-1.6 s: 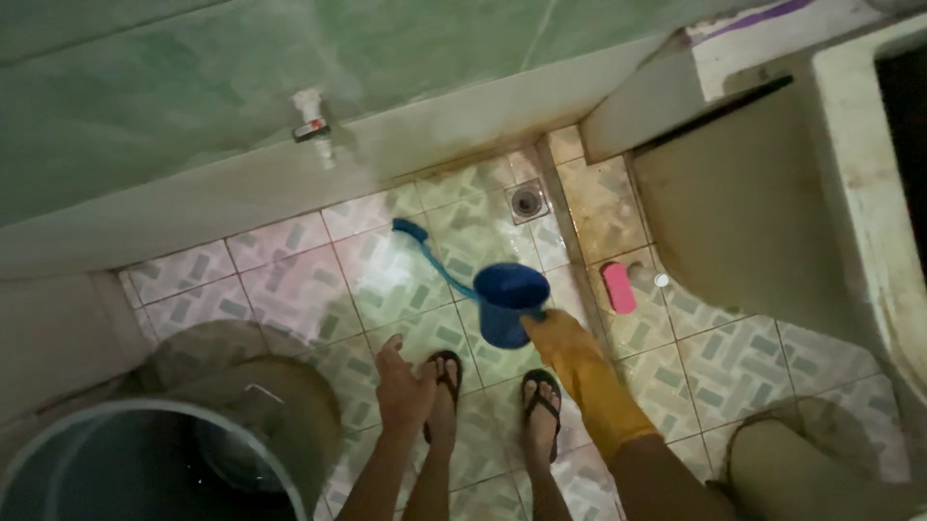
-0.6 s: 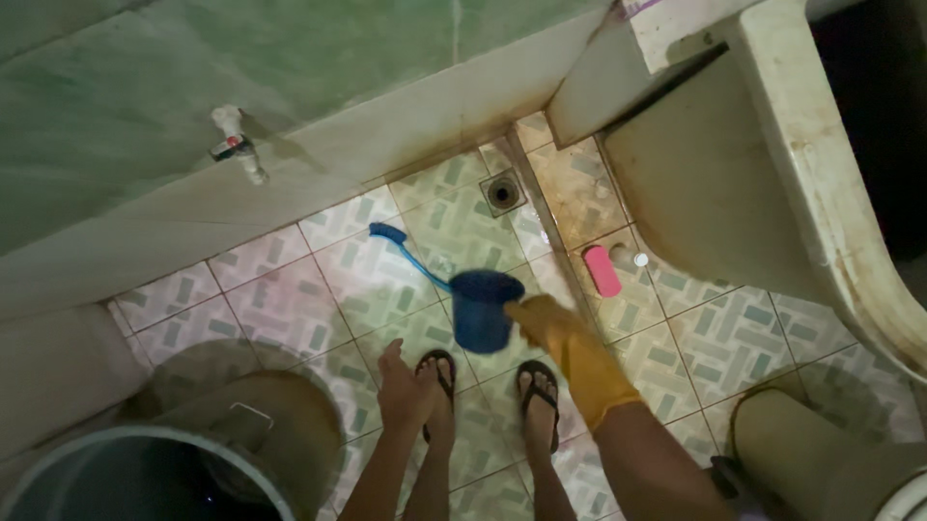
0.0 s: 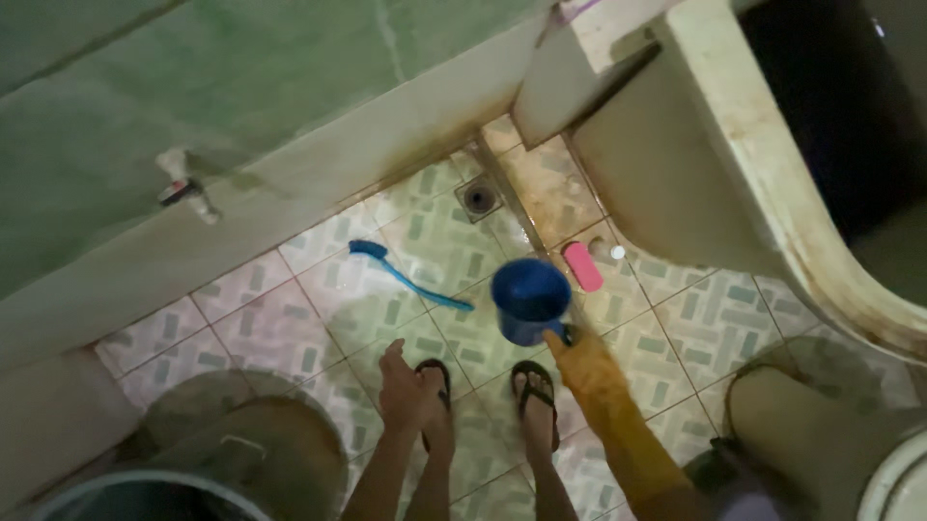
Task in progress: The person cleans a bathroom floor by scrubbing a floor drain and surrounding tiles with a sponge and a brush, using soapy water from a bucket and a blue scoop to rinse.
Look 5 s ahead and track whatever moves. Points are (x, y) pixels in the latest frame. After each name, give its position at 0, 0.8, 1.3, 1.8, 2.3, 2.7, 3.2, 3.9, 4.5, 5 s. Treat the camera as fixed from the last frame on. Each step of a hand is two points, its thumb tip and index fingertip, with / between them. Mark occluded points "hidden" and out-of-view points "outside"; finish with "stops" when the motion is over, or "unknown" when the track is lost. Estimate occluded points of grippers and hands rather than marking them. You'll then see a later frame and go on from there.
blue plastic water scoop: (530, 300) (630, 279) (623, 295) stops
pink hand scrubber: (582, 266) (568, 264) (520, 276) (483, 253) (467, 234) (474, 248) (482, 251) (496, 239) (478, 229) (481, 228)
left hand: (432, 367)/(398, 338) (554, 258)/(565, 246) (515, 285)/(519, 270) (461, 253)/(451, 229) (443, 244)/(432, 226) (442, 252)/(434, 228) (440, 255)/(427, 231) (461, 246)/(449, 223) (454, 245)/(442, 223) (442, 248)/(429, 228)
right hand: (546, 333)/(552, 338) (619, 309)/(631, 306) (522, 296)/(528, 273) (486, 268)/(482, 246) (467, 244)/(466, 222) (475, 262)/(471, 241) (477, 265)/(479, 242) (490, 250)/(495, 230) (476, 243)/(480, 221) (473, 237)/(478, 219)

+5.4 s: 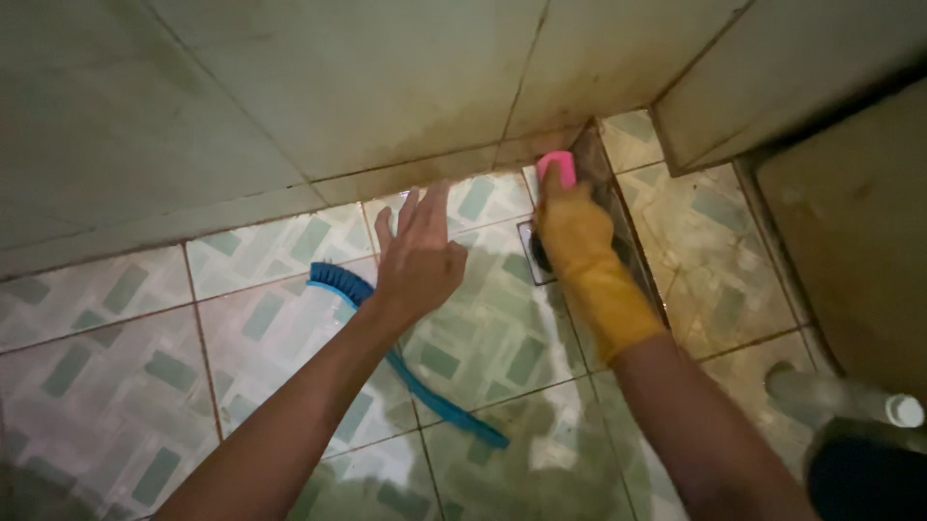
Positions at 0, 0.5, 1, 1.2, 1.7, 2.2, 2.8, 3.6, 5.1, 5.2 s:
pink hand scrubber: (556, 177) (574, 212) (561, 164) (494, 191) (500, 181) (460, 197) (349, 206) (399, 200) (473, 185) (526, 165)
left hand: (449, 245)/(438, 185) (436, 242)/(419, 180) (415, 241)/(398, 179) (421, 236)/(403, 173) (383, 250)/(364, 189) (390, 241)/(375, 181) (367, 256)/(348, 212) (312, 244)/(308, 223) (386, 225)/(387, 196) (385, 226)/(386, 196)
right hand: (535, 204)/(548, 166) (555, 228)/(575, 196) (535, 189)/(565, 149) (493, 228)/(506, 172) (476, 220)/(494, 173) (462, 227)/(459, 183) (381, 235)/(361, 217) (401, 223)/(400, 196) (459, 219)/(463, 173) (502, 190)/(518, 159)

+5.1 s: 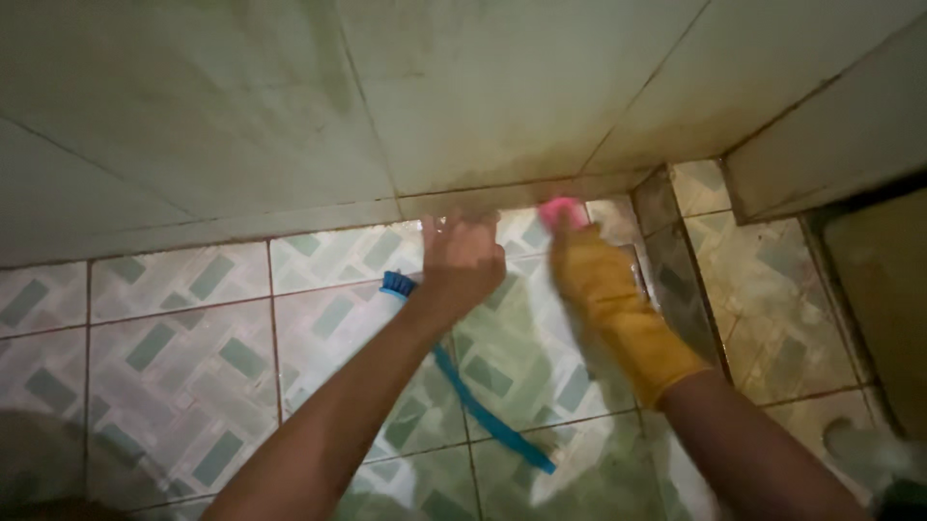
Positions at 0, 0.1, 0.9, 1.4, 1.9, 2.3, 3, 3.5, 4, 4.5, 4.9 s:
pink hand scrubber: (563, 219) (614, 205) (623, 209) (619, 205) (625, 208) (621, 240) (630, 217) (628, 211) (638, 221) (650, 207) (644, 228)
left hand: (491, 246)/(493, 220) (491, 247)/(494, 220) (490, 255)/(496, 229) (520, 262)/(521, 234) (539, 271)/(543, 242) (537, 265)/(542, 236) (523, 266)/(528, 240) (591, 258)/(589, 236) (585, 264)/(591, 239) (580, 260)/(589, 227) (571, 261)/(580, 228)
right hand: (547, 248)/(554, 206) (590, 226)/(605, 198) (590, 229)/(612, 203) (596, 228)/(624, 198) (622, 201)/(619, 214) (612, 264)/(630, 237) (620, 227)/(646, 220) (620, 238)/(629, 208) (631, 232)/(650, 227) (643, 215)/(644, 214) (629, 247)/(641, 220)

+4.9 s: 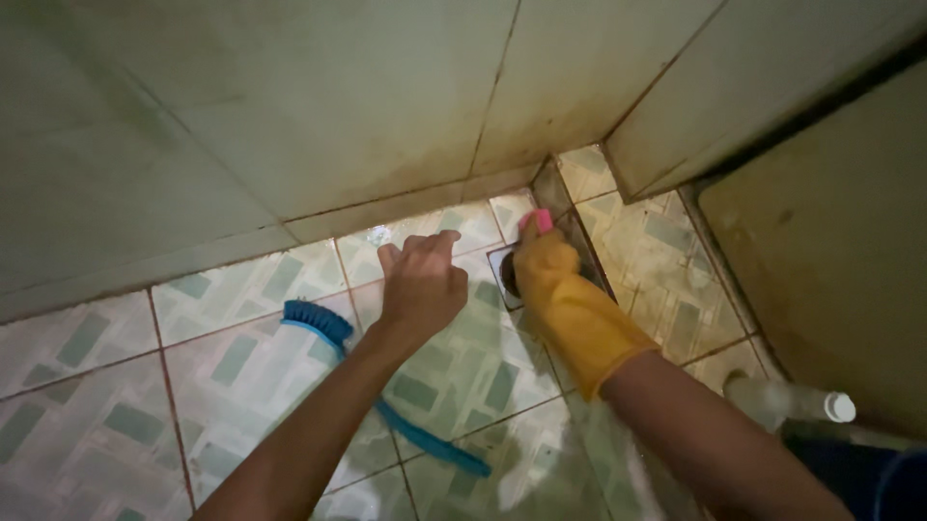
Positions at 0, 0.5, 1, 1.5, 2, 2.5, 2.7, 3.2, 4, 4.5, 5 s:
pink hand scrubber: (536, 226) (529, 206) (531, 229) (533, 204) (518, 222) (527, 220) (532, 232) (522, 209) (525, 205) (516, 208) (531, 244)
left hand: (450, 273)/(454, 240) (452, 273)/(452, 240) (442, 273)/(445, 239) (412, 281)/(412, 244) (412, 281)/(412, 245) (408, 284)/(408, 248) (408, 281)/(408, 245) (427, 281)/(429, 243) (401, 301)/(401, 265) stops
right hand: (526, 246)/(532, 218) (517, 222)/(528, 205) (520, 256)/(540, 217) (515, 225)/(539, 195) (509, 226)/(517, 214) (512, 223)/(519, 219) (517, 249)/(533, 219) (511, 219)/(520, 204) (516, 209)/(530, 195) (505, 216)/(512, 206) (520, 245)/(532, 244)

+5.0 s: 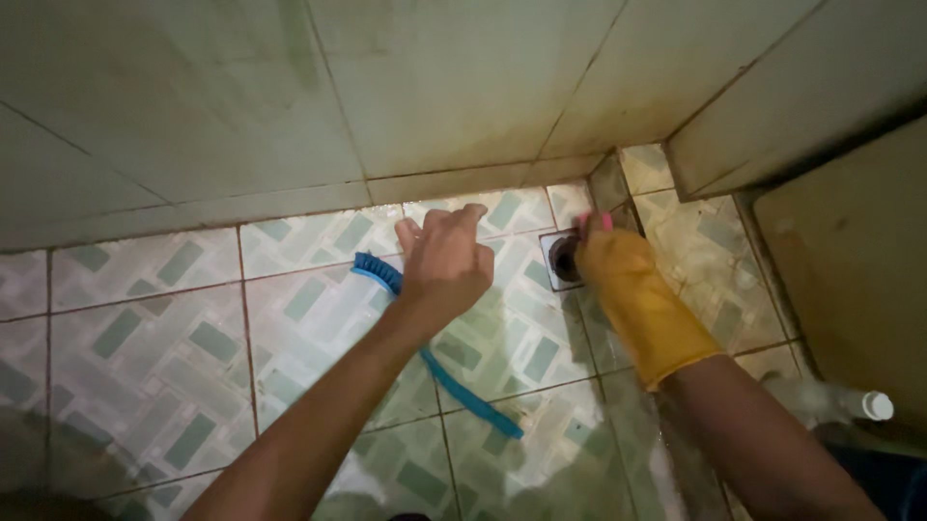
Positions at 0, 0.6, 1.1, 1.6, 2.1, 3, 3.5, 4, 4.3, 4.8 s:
pink hand scrubber: (595, 226) (588, 217) (605, 231) (617, 234) (624, 297) (619, 291) (602, 239) (588, 197) (593, 197) (570, 272)
left hand: (476, 253)/(481, 213) (486, 253)/(491, 217) (530, 259)/(537, 221) (537, 273)/(547, 238) (550, 274)/(557, 239) (566, 268)/(577, 238) (542, 266)/(551, 236) (538, 262)/(543, 234) (502, 268)/(507, 238) (401, 301)/(400, 264)
right hand: (585, 225)/(594, 227) (585, 230)/(588, 207) (601, 252)/(610, 225) (604, 248)/(616, 233) (617, 312)/(624, 301) (616, 301)/(619, 283) (590, 241)/(610, 212) (581, 200)/(590, 186) (579, 190)/(581, 198) (560, 294)/(579, 281)

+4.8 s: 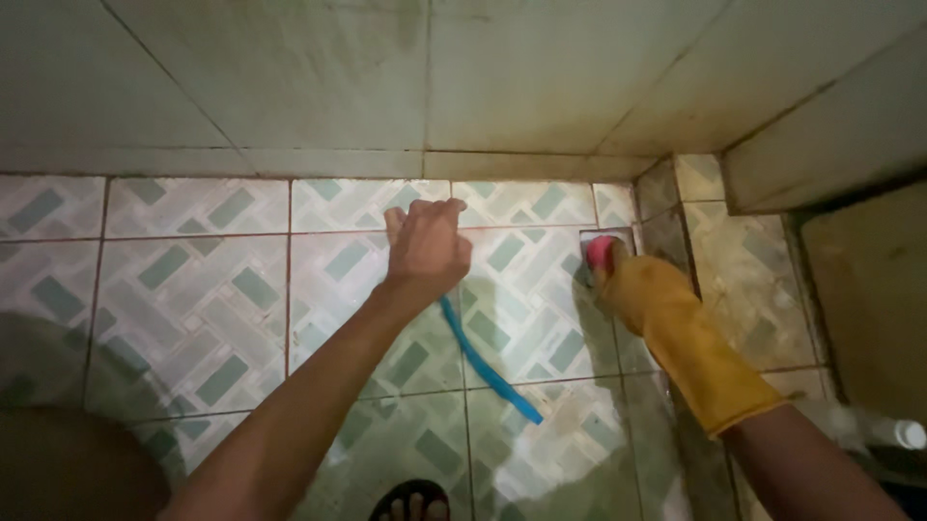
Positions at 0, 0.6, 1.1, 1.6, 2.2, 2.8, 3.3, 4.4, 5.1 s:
pink hand scrubber: (604, 255) (772, 257) (762, 303) stops
blue long-handled brush: (463, 344) (475, 326) (484, 324) (541, 304) (814, 358) (824, 340) stops
left hand: (458, 244)/(461, 211) (463, 336)/(480, 326) (481, 322)/(481, 320) (533, 317)/(549, 301) (810, 425)/(896, 387) (793, 421)/(833, 352) (546, 231)/(483, 153) unknown
right hand: (603, 265)/(620, 259) (775, 286)/(821, 265) (644, 318)/(676, 309) (629, 372)/(617, 351) (849, 504)/(866, 488) (810, 479)/(847, 435) (640, 242)/(634, 206) unknown

